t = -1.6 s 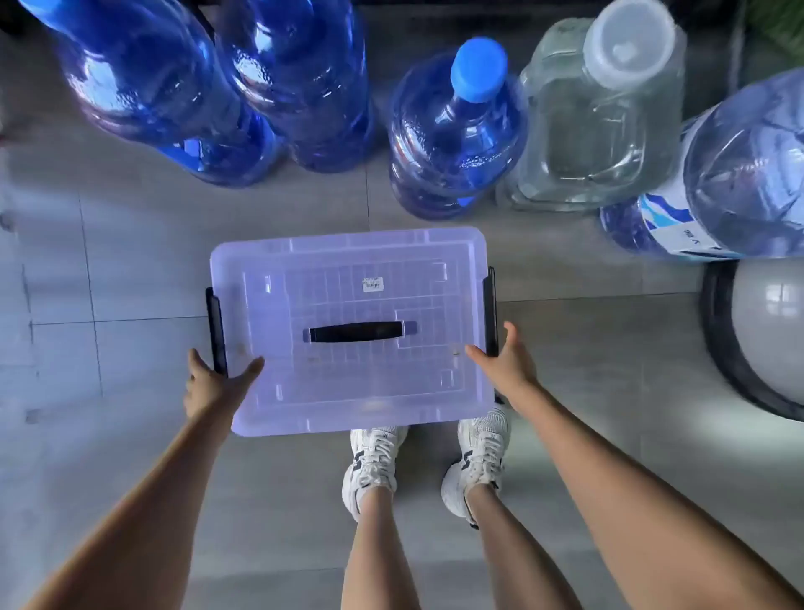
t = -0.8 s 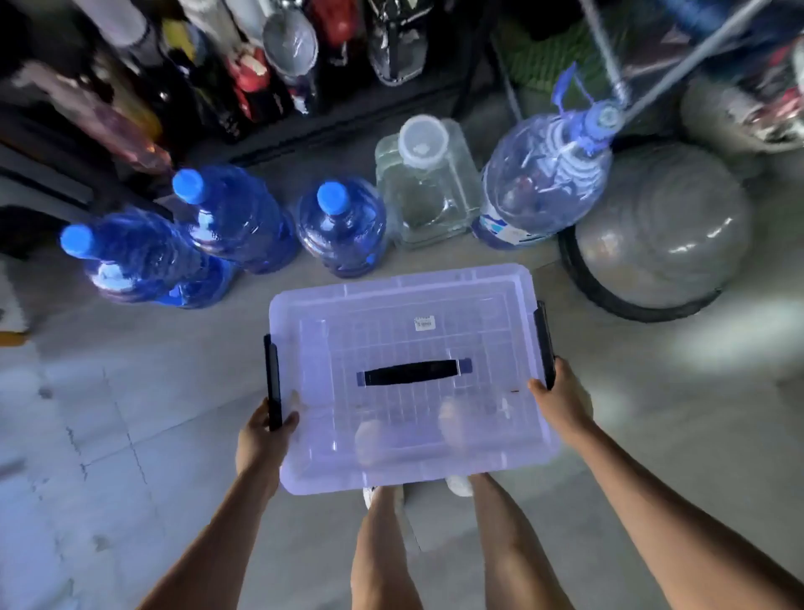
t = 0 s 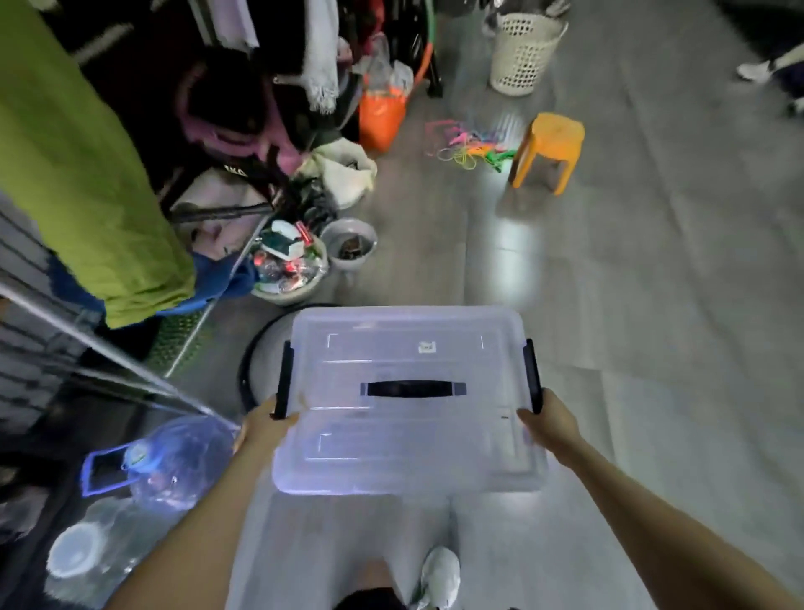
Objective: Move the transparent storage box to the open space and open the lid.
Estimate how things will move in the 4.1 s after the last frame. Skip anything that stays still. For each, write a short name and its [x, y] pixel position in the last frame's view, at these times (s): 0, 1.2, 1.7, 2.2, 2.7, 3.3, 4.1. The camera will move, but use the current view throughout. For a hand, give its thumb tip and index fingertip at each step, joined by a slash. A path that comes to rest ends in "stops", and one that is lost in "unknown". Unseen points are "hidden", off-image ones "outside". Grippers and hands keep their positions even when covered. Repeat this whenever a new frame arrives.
transparent storage box: [410, 409] [504, 112] [483, 61] [450, 49] [438, 98] [443, 169] [445, 173]
transparent lid with black handle: [410, 392] [510, 88] [486, 40] [450, 31] [434, 82] [440, 158] [444, 161]
left hand: [307, 415]/[295, 407] [456, 87]/[448, 94] [447, 36]/[441, 45] [423, 35]/[417, 43] [434, 98]/[428, 106] [455, 180]/[453, 183] [456, 185]/[452, 190]
right hand: [519, 411]/[528, 405] [570, 101]/[575, 98] [533, 46]/[538, 47] [487, 26]/[488, 27] [450, 65]/[446, 66] [440, 136]/[434, 136] [442, 139]/[436, 139]

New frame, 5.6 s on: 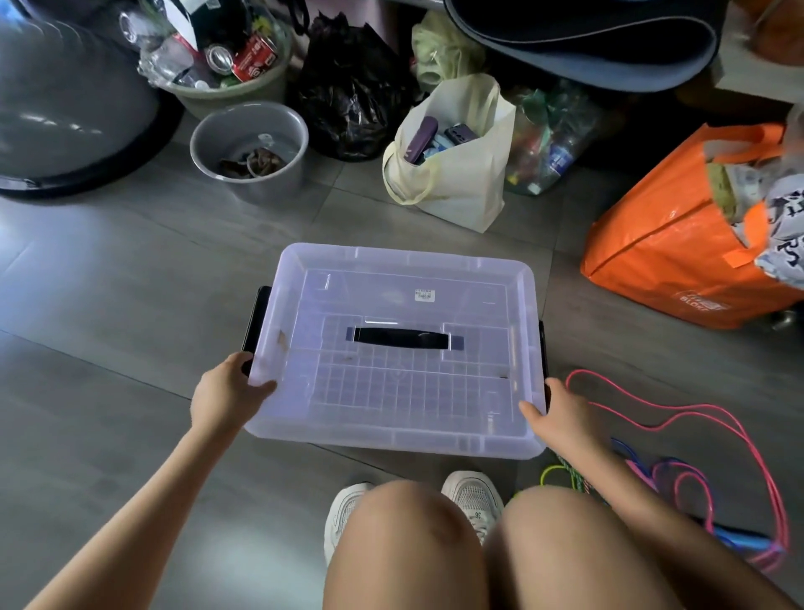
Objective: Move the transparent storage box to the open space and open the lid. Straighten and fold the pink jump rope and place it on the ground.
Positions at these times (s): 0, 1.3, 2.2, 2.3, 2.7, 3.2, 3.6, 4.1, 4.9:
transparent lid with black handle: [402, 341] [445, 246] [470, 277] [472, 287] [394, 232] stops
pink jump rope: [691, 447] [691, 447] [691, 447] [691, 447] [691, 447] [691, 447] [691, 447] [665, 479] [745, 500]
left hand: [265, 381]/[252, 362] [348, 212]/[330, 221] [396, 236]/[379, 220] [450, 265]/[438, 243] outside outside [756, 570]/[767, 576] [676, 516]/[679, 504] outside
right hand: [523, 398]/[546, 387] [558, 235]/[569, 245] [617, 298]/[631, 287] [658, 332]/[659, 325] outside outside outside [732, 606]/[725, 601] outside

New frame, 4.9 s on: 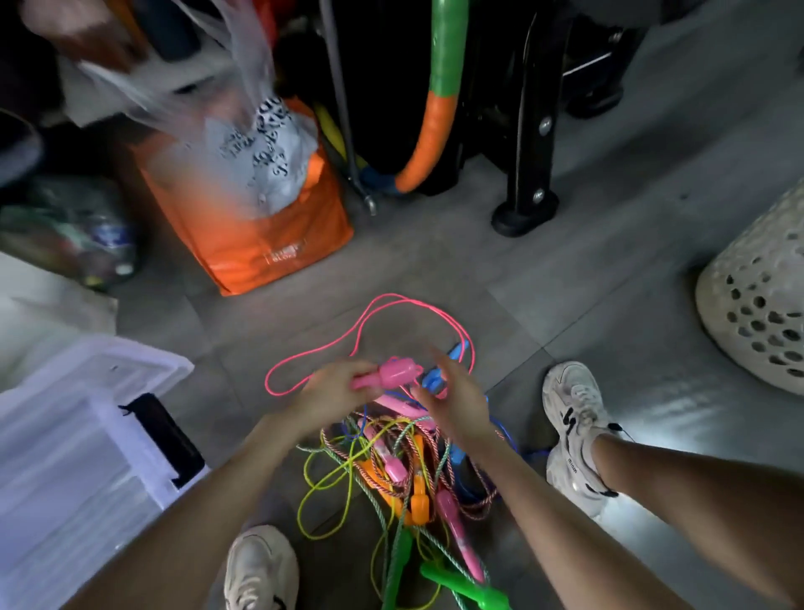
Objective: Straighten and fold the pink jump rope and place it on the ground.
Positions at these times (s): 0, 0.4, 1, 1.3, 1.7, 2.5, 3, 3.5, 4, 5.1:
pink jump rope: [387, 358] [368, 288] [309, 145] [331, 346] [258, 295] [298, 386] [283, 314] [162, 138] [275, 349] [35, 169]
blue jump rope: [450, 384] [450, 384] [491, 390] [438, 462] [396, 413] [509, 563] hidden hidden hidden hidden
left hand: [386, 390]/[380, 386] [308, 362]/[317, 368] [143, 528]/[175, 352] [272, 487]/[315, 448] outside [123, 582]/outside unknown
right hand: [414, 386]/[422, 359] [426, 385]/[426, 403] unknown

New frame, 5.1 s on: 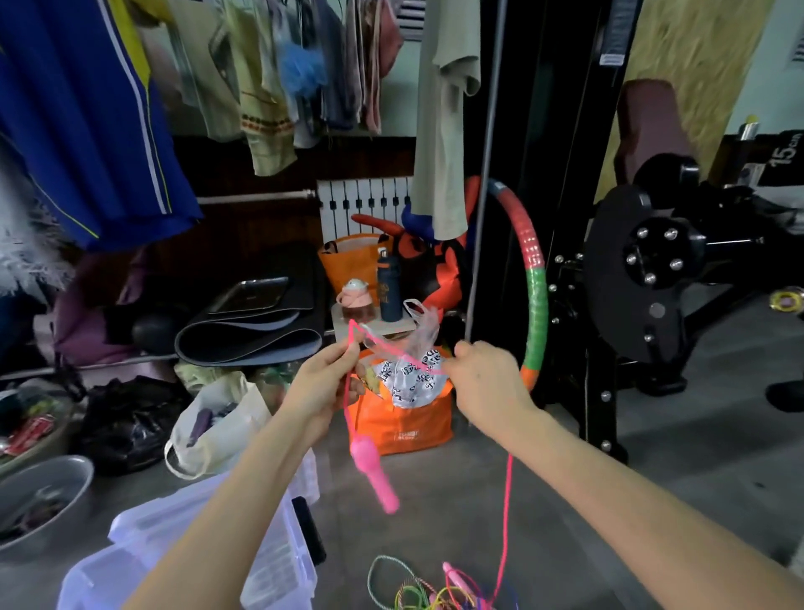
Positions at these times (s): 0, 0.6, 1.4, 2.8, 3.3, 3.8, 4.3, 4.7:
pink jump rope: [383, 377] [379, 419] [414, 424] [364, 391] [376, 385] [362, 420] [379, 420] [405, 427]
left hand: [359, 343]/[370, 342] [322, 354]/[334, 369] [409, 394]/[425, 401] [331, 345]/[344, 343] [361, 366]/[374, 375] [357, 370]/[374, 374] [383, 379]/[385, 393] [404, 397]/[410, 401]
right hand: [470, 401]/[460, 384] [526, 505]/[537, 522] [427, 374]/[419, 376] [503, 476]/[510, 485] [450, 290]/[442, 287] [501, 516]/[488, 483] [413, 410]/[412, 425] [413, 358]/[405, 362]

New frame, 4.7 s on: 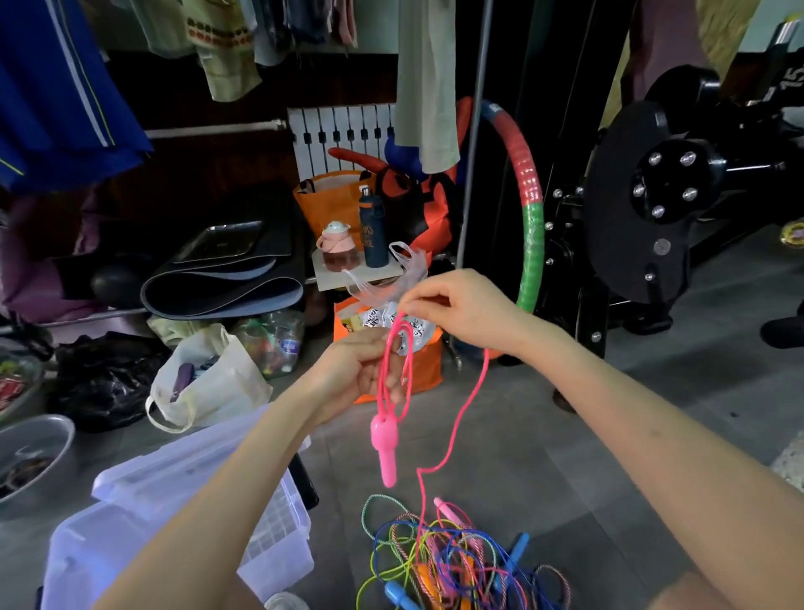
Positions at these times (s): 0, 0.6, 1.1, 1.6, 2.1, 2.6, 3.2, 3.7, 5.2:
pink jump rope: [392, 384] [379, 421] [313, 401] [341, 437] [392, 431] [388, 435] [309, 375] [327, 400] [325, 411]
left hand: [390, 350]/[398, 354] [369, 361]/[388, 374] [296, 361]/[309, 352] [336, 371]/[348, 375] [387, 389]/[399, 396] [401, 395]/[414, 406] [315, 338]/[321, 346] [334, 363]/[336, 374] [329, 338]/[340, 348]
right hand: [399, 307]/[390, 311] [485, 427]/[491, 446] [493, 436]/[501, 457] [395, 435]/[388, 434] [403, 364]/[397, 369] [424, 354]/[419, 351] [483, 369]/[481, 368] [465, 255]/[455, 253] [363, 433]/[360, 433]

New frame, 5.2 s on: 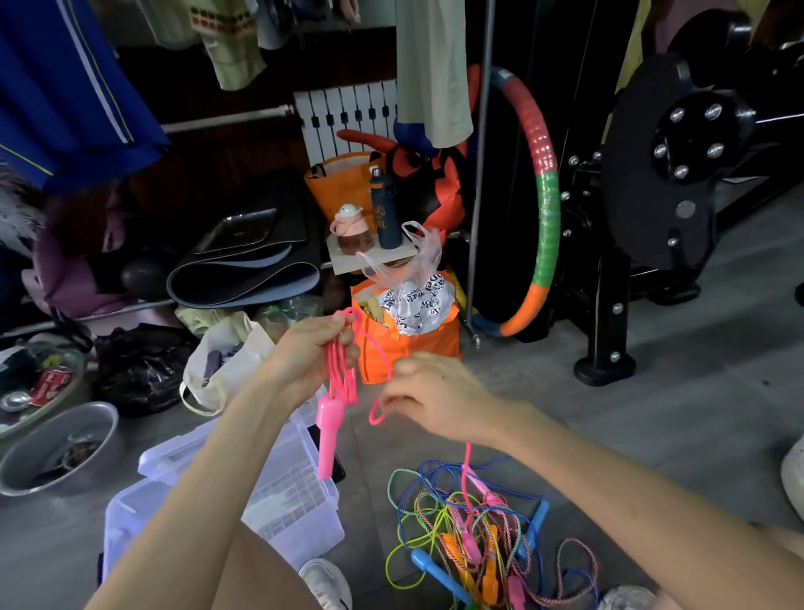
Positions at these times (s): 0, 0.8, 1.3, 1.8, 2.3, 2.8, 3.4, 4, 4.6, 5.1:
pink jump rope: [344, 384] [394, 379] [393, 387] [342, 321] [341, 356] [336, 365] [343, 381] [389, 398] [396, 423] [333, 355]
left hand: [345, 315]/[356, 324] [392, 320]/[411, 331] [401, 340]/[416, 351] [317, 275]/[353, 276] [330, 312]/[333, 313] [318, 325]/[342, 322] [331, 326]/[336, 330] [380, 346]/[400, 362] [406, 376]/[402, 386] [296, 307]/[337, 306]
right hand: [382, 402]/[379, 404] [400, 296]/[431, 319] [443, 331]/[421, 309] [494, 382]/[495, 397] [495, 51]/[463, 49] [508, 292]/[504, 297] [447, 410]/[420, 402] [394, 355]/[385, 358] [456, 326]/[436, 328] [485, 380]/[497, 406]

